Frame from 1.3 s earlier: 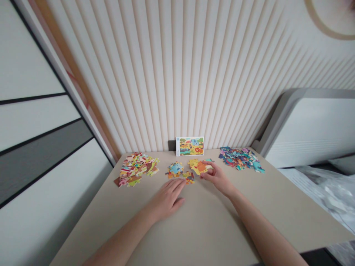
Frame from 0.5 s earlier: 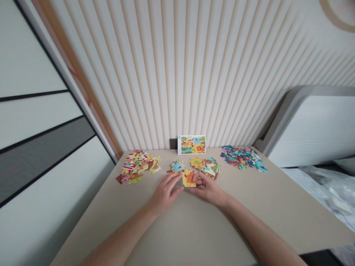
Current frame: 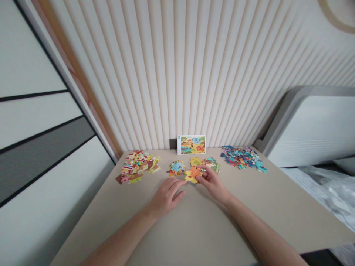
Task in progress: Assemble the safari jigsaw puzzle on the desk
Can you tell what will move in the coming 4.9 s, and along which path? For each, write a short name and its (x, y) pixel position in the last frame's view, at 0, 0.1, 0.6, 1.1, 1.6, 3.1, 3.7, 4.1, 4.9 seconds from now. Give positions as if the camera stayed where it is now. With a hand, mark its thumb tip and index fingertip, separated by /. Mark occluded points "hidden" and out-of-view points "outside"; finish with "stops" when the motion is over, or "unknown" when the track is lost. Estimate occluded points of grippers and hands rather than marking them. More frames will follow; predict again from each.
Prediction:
orange and yellow lion puzzle piece: (193, 174) (192, 177) (190, 180) (194, 181) (230, 208) (234, 225) stops
cream, green and teal puzzle piece: hidden hidden hidden hidden (208, 171) (208, 171) (198, 175) (187, 192) (185, 192)
green puzzle piece with cream border: hidden hidden hidden hidden hidden hidden hidden (211, 167) (201, 175)
left hand: (183, 192)/(187, 182) (183, 191)/(185, 178) (184, 191)/(183, 181) (180, 189)/(183, 178) (179, 189)/(185, 182) (180, 191)/(185, 187) (182, 192)/(185, 177) (184, 198)/(188, 191) (181, 195)/(188, 188)
right hand: (198, 177)/(196, 168) (197, 178)/(194, 169) (195, 181)/(192, 169) (200, 180)/(196, 174) (238, 214)/(231, 200) (215, 174)/(213, 164) (206, 182)/(204, 167) (198, 188)/(194, 178) (207, 182)/(205, 169)

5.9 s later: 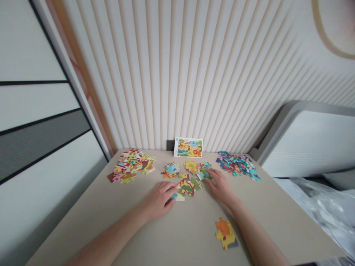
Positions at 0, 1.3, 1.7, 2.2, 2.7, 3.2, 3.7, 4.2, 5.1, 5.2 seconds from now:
green foliage corner puzzle piece: (206, 172) (217, 169) (204, 180) (198, 180) (188, 184) (177, 187) (176, 188) (178, 189) (180, 192) (180, 194)
yellow and blue puzzle piece: hidden hidden hidden hidden (189, 181) (190, 179) (189, 180) (191, 194) stops
right hand: (206, 179)/(204, 170) (224, 167)/(223, 163) (209, 174)/(209, 169) (206, 177)/(205, 174) (194, 184)/(194, 184) (197, 186)/(198, 172) (196, 188)/(196, 172) (198, 182)/(199, 169) (204, 176)/(201, 171) (204, 176)/(201, 172)

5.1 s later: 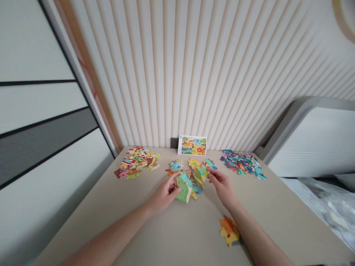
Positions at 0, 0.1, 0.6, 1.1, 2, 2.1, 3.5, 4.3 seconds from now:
green foliage corner puzzle piece: (184, 189) (184, 191) (184, 199) (182, 195) stops
green, yellow and teal puzzle piece: (200, 175) (200, 175) (189, 186) (186, 181) stops
blue and green edge puzzle piece: hidden hidden hidden (208, 174) (211, 172) (211, 173) (203, 178) (200, 180)
right hand: (209, 174)/(205, 169) (208, 174)/(205, 170) (197, 186)/(194, 183) (213, 173)/(212, 171) (212, 178)/(214, 168) (211, 179)/(213, 168) (206, 182)/(203, 173) (205, 174)/(201, 169)

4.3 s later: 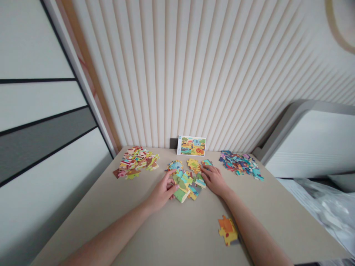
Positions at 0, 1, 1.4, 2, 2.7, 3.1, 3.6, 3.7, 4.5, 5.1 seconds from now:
yellow sun puzzle piece: (192, 164) (202, 163) (200, 165) (200, 165) (200, 165) hidden hidden hidden hidden hidden
orange, blue and cream puzzle piece: hidden hidden (215, 162) (217, 164) (219, 165) (203, 166) stops
right hand: (204, 174)/(200, 169) (206, 168)/(206, 159) (218, 163)/(219, 158) (220, 159)/(218, 158) (222, 161)/(221, 158) (213, 170)/(214, 168) (217, 170)/(217, 169) (218, 169)/(218, 167) (220, 163)/(221, 159) (221, 167)/(219, 166)

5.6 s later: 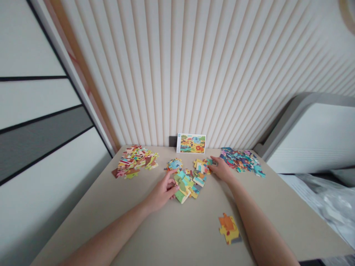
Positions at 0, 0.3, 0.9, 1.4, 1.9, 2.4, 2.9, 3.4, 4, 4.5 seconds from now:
green foliage corner puzzle piece: (183, 194) (182, 193) (173, 178) (171, 176) (171, 175) (183, 189) (219, 171) (211, 173) (202, 175) (200, 175)
green, yellow and teal puzzle piece: (184, 180) (183, 180) (173, 167) (169, 166) (169, 165) (184, 177) (219, 163) (210, 167) (200, 170) (198, 170)
teal crocodile puzzle piece: (209, 162) (211, 161) (191, 193) (172, 229) (173, 224) stops
blue elephant puzzle piece stack: (175, 164) (175, 164) (175, 164) (175, 164) (175, 164) (175, 164) (175, 165) (175, 162) (170, 158) (170, 158)
left hand: (180, 187)/(178, 173) (179, 186)/(178, 172) (169, 174)/(163, 161) (166, 172)/(158, 160) (166, 171)/(157, 159) (177, 186)/(175, 169) (171, 176)/(178, 166) (176, 169)/(180, 161) (179, 174)/(184, 164) (182, 197)/(190, 189)
right hand: (210, 166)/(210, 158) (215, 160)/(214, 155) (194, 186)/(192, 181) (172, 227)/(165, 226) (183, 192)/(177, 188) (185, 182)/(184, 179) (220, 161)/(221, 167) (210, 172)/(212, 168) (201, 175)/(201, 165) (198, 174)/(199, 164)

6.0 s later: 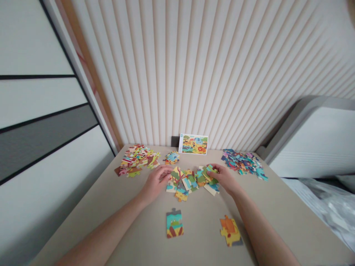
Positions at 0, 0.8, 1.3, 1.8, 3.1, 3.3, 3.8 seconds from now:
brown tree branch puzzle piece: (177, 176) (171, 176) (169, 177) (166, 185) hidden hidden hidden
green, yellow and teal puzzle piece: (209, 173) (206, 176) (212, 175) (216, 171) (197, 181) (197, 181) hidden
green and teal puzzle piece: hidden hidden (203, 177) (203, 177) (207, 168) (209, 165) (194, 185)
left hand: (169, 175)/(173, 172) (166, 172)/(168, 170) (163, 172)/(167, 172) (160, 176)/(164, 180) (174, 184)/(179, 182) (173, 184)/(179, 181) (179, 195)/(182, 181)
right hand: (207, 172)/(207, 169) (205, 174)/(205, 170) (212, 172)/(215, 171) (216, 166)/(218, 167) (213, 166)/(213, 165) (214, 165)/(215, 164) (200, 186)/(196, 177)

